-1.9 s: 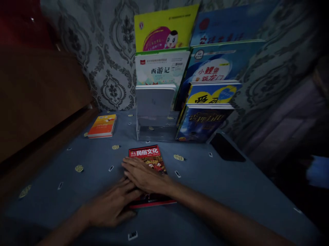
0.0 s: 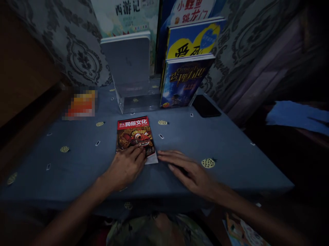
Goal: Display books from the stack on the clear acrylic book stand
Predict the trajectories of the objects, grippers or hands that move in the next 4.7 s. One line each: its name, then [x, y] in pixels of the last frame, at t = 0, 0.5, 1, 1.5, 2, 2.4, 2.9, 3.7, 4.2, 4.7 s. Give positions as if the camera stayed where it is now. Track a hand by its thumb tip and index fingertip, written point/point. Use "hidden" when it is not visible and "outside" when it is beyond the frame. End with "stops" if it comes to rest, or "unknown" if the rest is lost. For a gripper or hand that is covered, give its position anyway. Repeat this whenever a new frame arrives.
red folk culture magazine with mask cover: [136, 141] [133, 141] [136, 141] [135, 141] [137, 143] [136, 117] [138, 144] stops
left hand: [144, 160]/[147, 152] [120, 164]/[125, 148] [121, 131]/[124, 122] [121, 161]/[119, 136] [126, 129]/[125, 125] [117, 107]/[119, 100] [117, 152]/[129, 146] [129, 143]/[136, 135] [139, 179]/[154, 168] [134, 170]/[139, 156]
right hand: [169, 166]/[155, 156] [139, 156]/[132, 149] [133, 128]/[128, 124] [138, 128]/[136, 122] [148, 142]/[144, 130] [149, 114]/[146, 108] [157, 144]/[147, 144] [150, 128]/[142, 123] [149, 130]/[141, 123] [154, 176]/[145, 164]

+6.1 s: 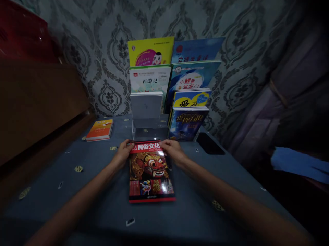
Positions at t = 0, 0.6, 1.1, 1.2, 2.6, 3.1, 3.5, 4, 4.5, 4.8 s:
red folk culture magazine with mask cover: [150, 169] [150, 174] [145, 173] [144, 172] [143, 179] [148, 160] [144, 162] [150, 105] [150, 101] [149, 100]
left hand: [138, 142]/[136, 143] [140, 159]/[142, 155] [167, 180]/[158, 166] [163, 177]/[157, 168] [141, 156]/[140, 157] [137, 135]/[139, 137] unknown
right hand: [157, 141]/[160, 147] [157, 154]/[152, 152] [165, 150]/[160, 146] [166, 149]/[160, 147] [157, 174]/[160, 179] [160, 149]/[163, 155] [154, 151]/[159, 158] [165, 109]/[164, 113] [164, 102]/[161, 101] [164, 101]/[161, 100]

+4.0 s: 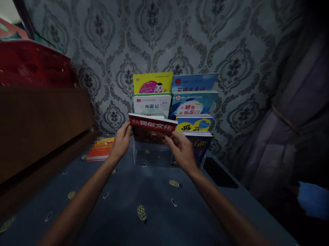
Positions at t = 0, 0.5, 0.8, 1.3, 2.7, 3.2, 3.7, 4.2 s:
left hand: [133, 124]/[139, 125] [135, 120]/[138, 125] [134, 119]/[138, 122] [137, 128]/[139, 129] [139, 125]/[138, 114] [138, 125]/[138, 118] [129, 144]/[125, 132] [110, 158]/[105, 151]
right hand: [166, 136]/[165, 139] [166, 128]/[162, 126] [165, 126]/[162, 124] [165, 133]/[163, 132] [160, 139]/[160, 138] [160, 140]/[161, 139] [158, 143]/[161, 134] [146, 181]/[139, 176]

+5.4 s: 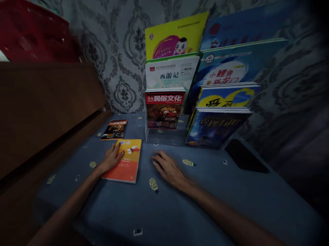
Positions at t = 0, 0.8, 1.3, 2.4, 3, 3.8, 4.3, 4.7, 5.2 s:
orange and yellow paperback book: [124, 160] [160, 185] [158, 187] outside [165, 184] [164, 176] [161, 174] [159, 175] [156, 176]
left hand: [123, 152]/[119, 143] [151, 170]/[151, 156] [151, 170]/[148, 156] outside/[128, 230] [136, 161]/[145, 163] [152, 156]/[151, 152] [154, 156]/[156, 151] [154, 155]/[156, 149] [173, 184]/[169, 172]
right hand: [155, 162]/[150, 159] [164, 171]/[162, 158] [170, 177]/[166, 164] outside [186, 180]/[170, 169] [171, 161]/[173, 174] [162, 163]/[158, 160] [174, 155]/[168, 153] [183, 161]/[182, 170]

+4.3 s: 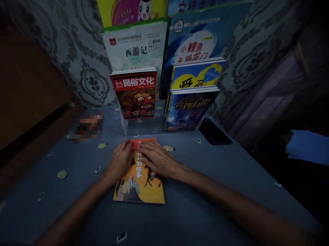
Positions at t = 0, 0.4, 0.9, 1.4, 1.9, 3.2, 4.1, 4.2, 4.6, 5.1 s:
orange and yellow paperback book: [140, 169] [138, 170] [129, 173] [130, 172] [131, 172] [132, 169] [134, 166] [134, 166] [127, 172] [124, 167]
left hand: [132, 150]/[135, 144] [133, 149]/[136, 141] [154, 175]/[150, 163] [148, 163]/[146, 164] [121, 162]/[123, 155] [136, 197]/[136, 179] [119, 144]/[120, 146] [119, 144]/[121, 144] [124, 145]/[128, 142] [145, 170]/[146, 159]
right hand: [142, 156]/[137, 154] [153, 145]/[147, 144] [162, 149]/[162, 159] [163, 148]/[163, 158] [154, 158]/[150, 155] [151, 172]/[144, 170] [142, 145]/[142, 138] [143, 145]/[142, 138] [151, 141]/[148, 139] [154, 143]/[148, 144]

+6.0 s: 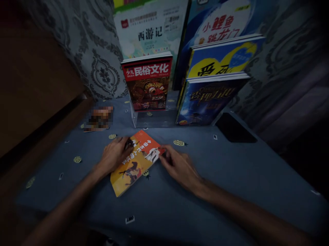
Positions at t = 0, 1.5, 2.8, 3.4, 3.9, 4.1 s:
orange and yellow paperback book: [133, 162] [142, 165] [141, 158] [136, 164] [135, 167] [135, 167]
left hand: [131, 146]/[131, 142] [134, 136]/[136, 141] [133, 174]/[138, 163] [135, 182]/[138, 168] [134, 180]/[138, 170] [137, 183]/[140, 172]
right hand: [160, 156]/[157, 150] [157, 151]/[154, 148] [170, 140]/[163, 143] [164, 148]/[164, 149] [163, 146]/[164, 150] [163, 145]/[163, 149]

